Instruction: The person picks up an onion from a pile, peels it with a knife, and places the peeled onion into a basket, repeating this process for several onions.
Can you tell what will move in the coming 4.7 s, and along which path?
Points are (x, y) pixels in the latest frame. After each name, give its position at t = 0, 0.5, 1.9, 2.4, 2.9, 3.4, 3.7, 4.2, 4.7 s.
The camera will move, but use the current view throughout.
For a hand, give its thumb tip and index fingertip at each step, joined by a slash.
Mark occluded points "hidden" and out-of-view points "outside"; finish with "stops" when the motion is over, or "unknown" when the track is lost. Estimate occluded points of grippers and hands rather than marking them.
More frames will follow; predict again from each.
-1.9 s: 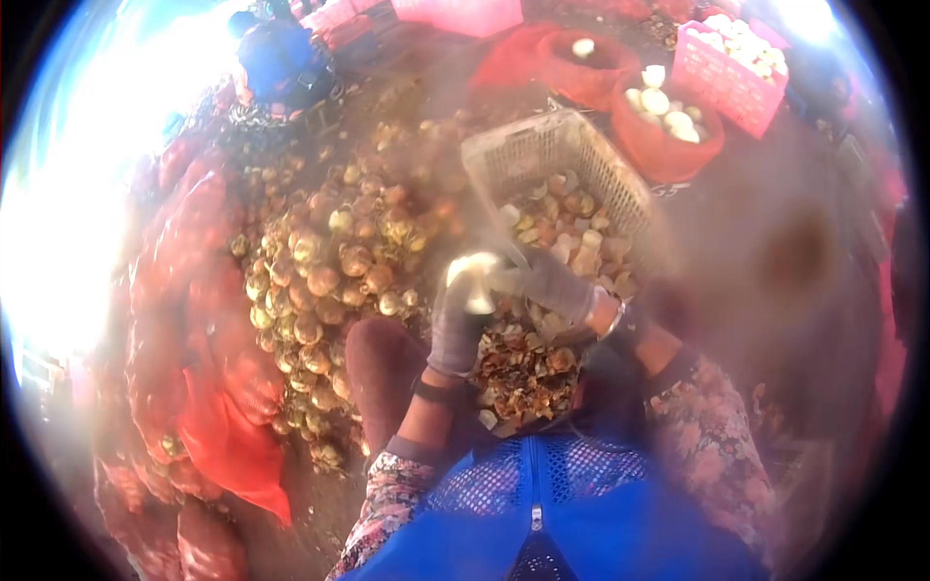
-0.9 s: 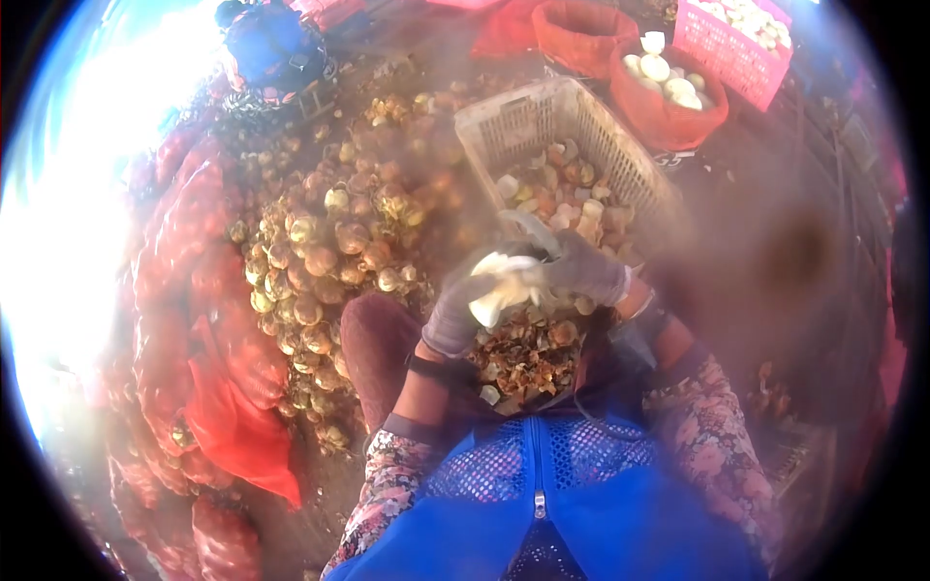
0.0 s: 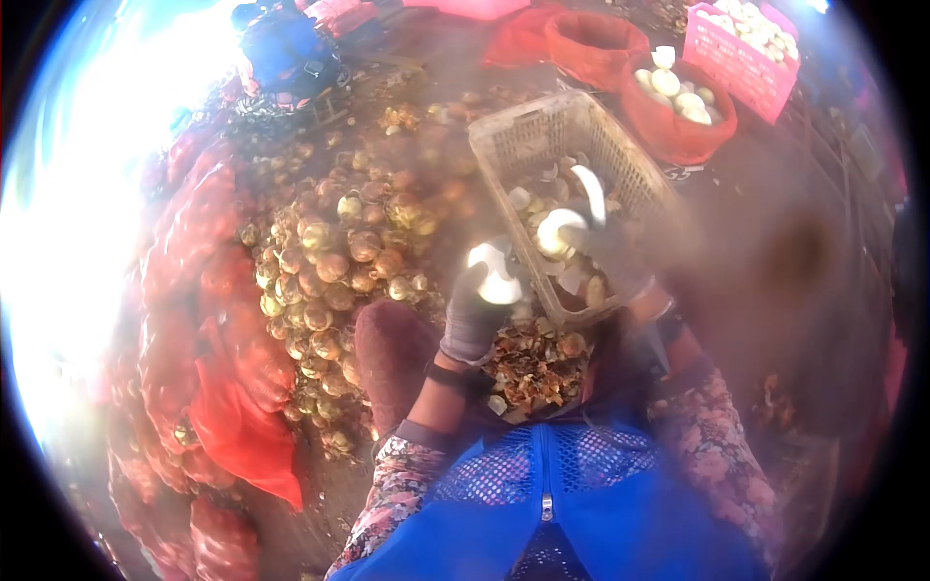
curved peeling knife: (596, 208) (548, 254) hidden hidden hidden (528, 238) (535, 268) (527, 281) (533, 275)
white onion piece: (494, 275) (521, 276) hidden hidden hidden hidden hidden hidden hidden
onion: hidden hidden (386, 429) (374, 414) (380, 265) (481, 251) (473, 265) (470, 268) (485, 272)
left hand: (485, 265)/(502, 253) (527, 281)/(515, 241) (367, 453)/(366, 452) (384, 410)/(377, 411) (397, 285)/(358, 238) (494, 257)/(480, 219) (482, 275)/(470, 225) (498, 283)/(454, 232) (499, 277)/(471, 243)
right hand: (557, 234)/(555, 207) (539, 255)/(528, 259) (452, 270)/(436, 271) (419, 243)/(404, 250) (477, 249)/(468, 252) (517, 250)/(504, 254) (520, 284)/(503, 245) (519, 302)/(495, 268) (534, 292)/(515, 259)

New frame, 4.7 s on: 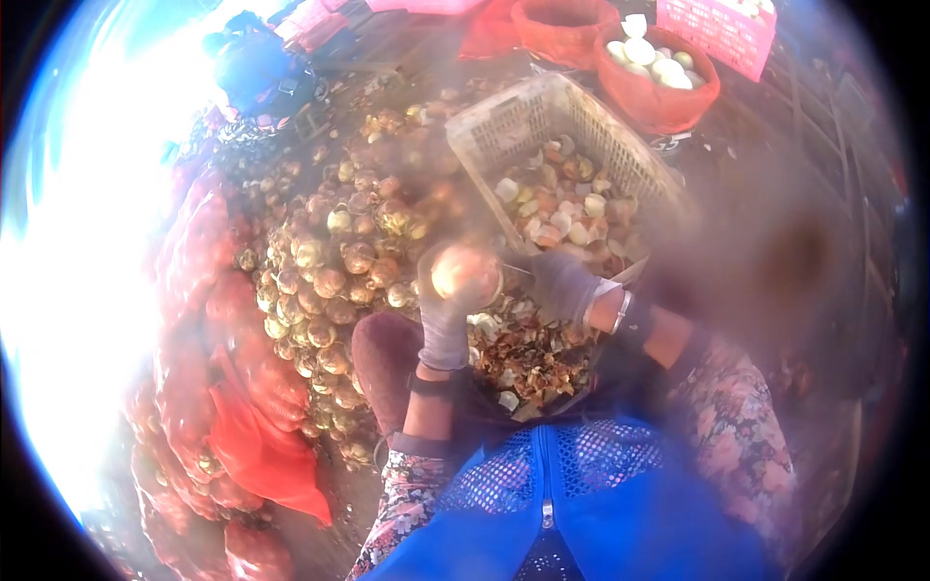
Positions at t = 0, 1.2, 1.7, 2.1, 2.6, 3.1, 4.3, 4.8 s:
curved peeling knife: (520, 270) hidden hidden (509, 254) (524, 273) (521, 252) (560, 204) (530, 255)
onion: (466, 275) (483, 294) (460, 280) (467, 270) (461, 271) (481, 287) (476, 284) (487, 286)
left hand: (479, 278)/(449, 246) (446, 276)/(495, 263) (413, 282)/(447, 256) (420, 268)/(455, 240) (490, 278)/(442, 244) (483, 296)/(474, 262) (468, 300)/(473, 249) (502, 297)/(471, 250)
right hand: (523, 287)/(500, 255) (522, 249)/(525, 267) (559, 197)/(567, 226) (502, 269)/(487, 291) (521, 282)/(502, 253) (513, 264)/(502, 252) (531, 237)/(519, 226) (515, 278)/(498, 246)

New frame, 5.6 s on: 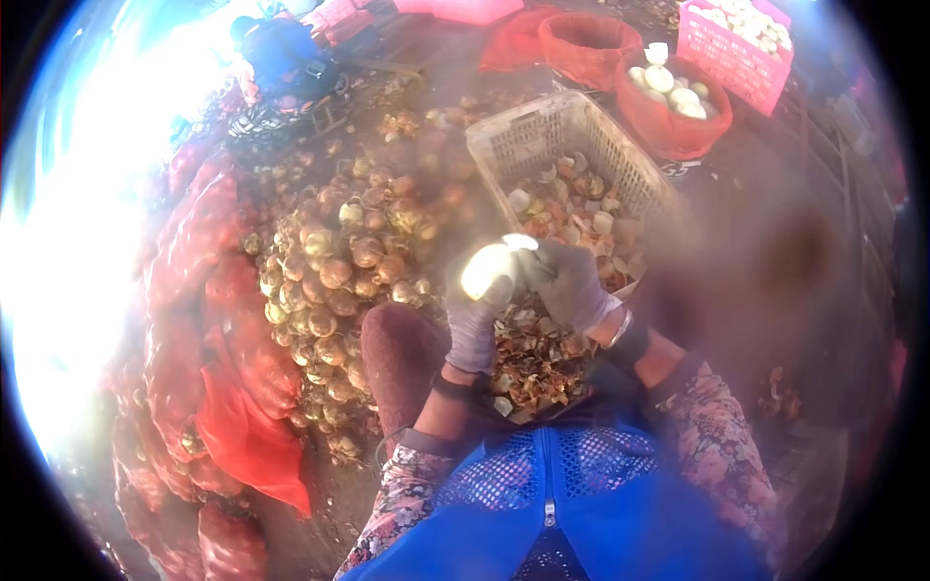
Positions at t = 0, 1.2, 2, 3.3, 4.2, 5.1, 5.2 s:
curved peeling knife: (529, 247) (536, 255) (544, 248) (533, 263) (579, 239) (552, 253) (586, 219)
onion: (490, 272) (494, 281) (486, 281) (500, 289) (486, 277) (480, 274) (465, 270)
left hand: (507, 278)/(487, 246) (514, 297)/(477, 235) (489, 274)/(489, 257) (530, 293)/(495, 262) (478, 264)/(482, 252) (463, 265)/(490, 252) (429, 261)/(479, 245)
right hand: (526, 260)/(526, 248) (526, 277)/(506, 248) (544, 257)/(529, 234) (525, 286)/(512, 266) (568, 269)/(552, 209) (536, 265)/(523, 230) (559, 239)/(553, 205)

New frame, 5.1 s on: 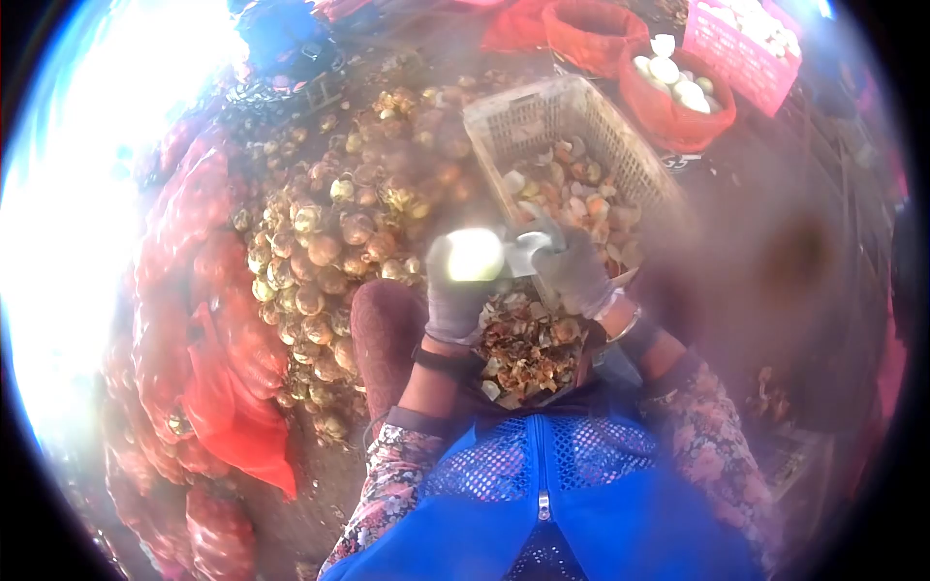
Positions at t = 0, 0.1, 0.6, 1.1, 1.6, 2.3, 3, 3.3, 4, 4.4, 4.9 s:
curved peeling knife: (549, 237) (586, 203) hidden hidden hidden hidden hidden hidden hidden hidden hidden
onion: (472, 256) (457, 250) (518, 253) outside hidden hidden hidden hidden hidden hidden hidden
left hand: (456, 245)/(483, 233) (419, 240)/(472, 225) (491, 256)/(477, 220) (284, 303)/(283, 286) (369, 336)/(368, 334) (407, 271)/(390, 264) (469, 293)/(457, 264) (460, 329)/(458, 310) (409, 202)/(409, 184) (412, 321)/(404, 310) (413, 316)/(407, 321)
right hand: (531, 249)/(520, 212) (557, 222)/(552, 187) (536, 240)/(515, 253) (532, 202)/(516, 217) (473, 229)/(464, 239) (486, 209)/(476, 218) (504, 214)/(495, 221) (495, 216)/(488, 221) (491, 227)/(489, 232) (489, 240)/(484, 258) (480, 240)/(481, 247)

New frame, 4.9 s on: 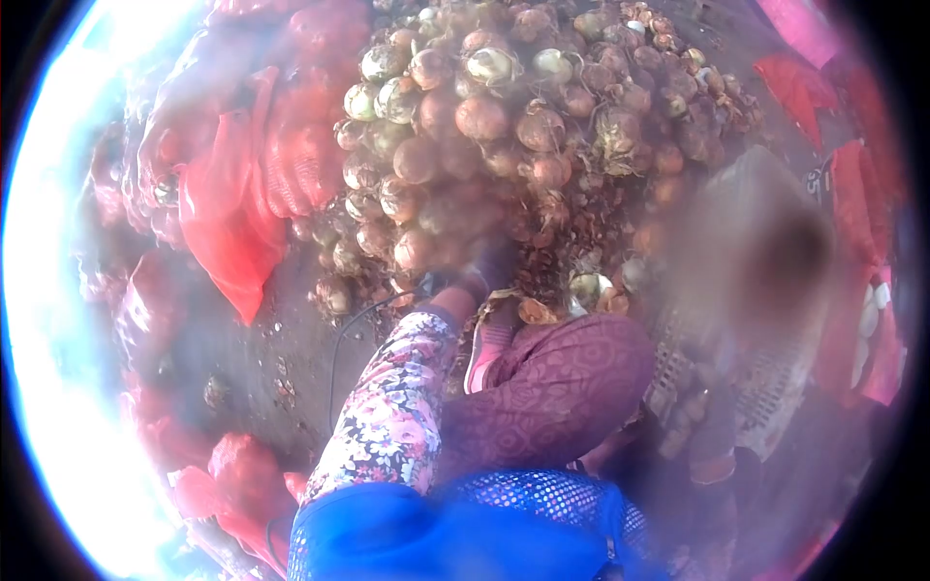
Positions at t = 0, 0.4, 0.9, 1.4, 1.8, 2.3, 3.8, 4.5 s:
curved peeling knife: hidden hidden hidden hidden hidden (724, 344) (673, 239) hidden
left hand: (511, 256)/(501, 254) (565, 237)/(541, 205) (495, 234)/(488, 198) (475, 246)/(500, 201) (632, 222)/(627, 186) (505, 267)/(497, 234) (547, 296)/(531, 258) (507, 83)/(510, 51)
right hand: (707, 366)/(687, 348) (704, 371)/(684, 353) (697, 370)/(680, 350) (698, 374)/(681, 354) (692, 362)/(674, 340) (700, 351)/(688, 333) (648, 242)/(643, 244) (740, 347)/(750, 324)

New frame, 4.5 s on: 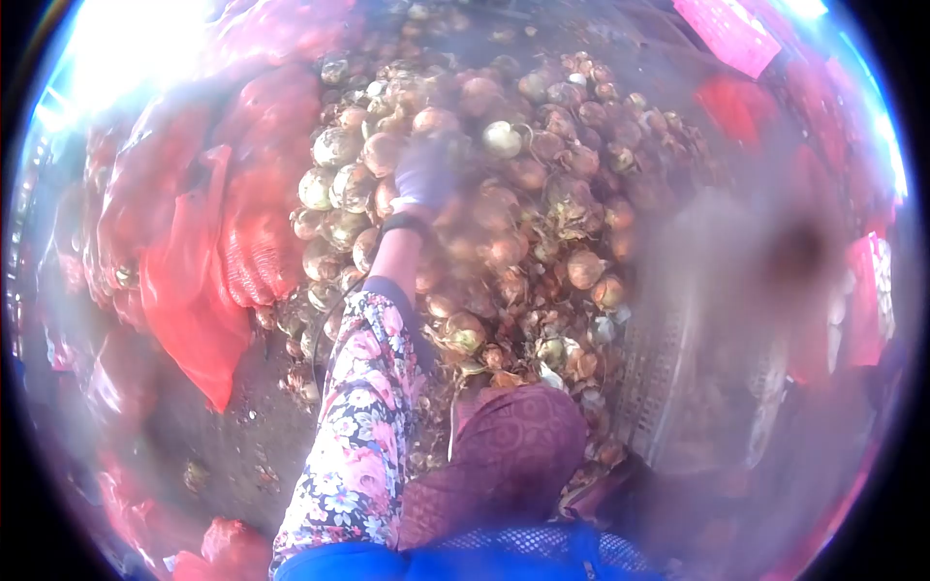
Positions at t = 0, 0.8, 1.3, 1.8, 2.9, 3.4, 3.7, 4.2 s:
curved peeling knife: hidden hidden (676, 395) (728, 403) (720, 473) (696, 445) (692, 439) (700, 448)
large brown onion: hidden hidden (448, 192) (647, 321) (726, 456) (698, 471) (708, 467) (703, 494)
left hand: (459, 168)/(460, 134) (511, 199)/(486, 172) (472, 213)/(421, 180) (646, 342)/(645, 258) (722, 478)/(751, 412) (716, 474)/(719, 425) (709, 487)/(728, 425) (717, 483)/(721, 464)
right hand: (708, 387)/(715, 364) (682, 412)/(684, 396) (682, 412)/(681, 379) (710, 435)/(720, 383) (708, 484)/(729, 444) (695, 449)/(715, 416) (690, 448)/(712, 413) (705, 435)/(735, 406)

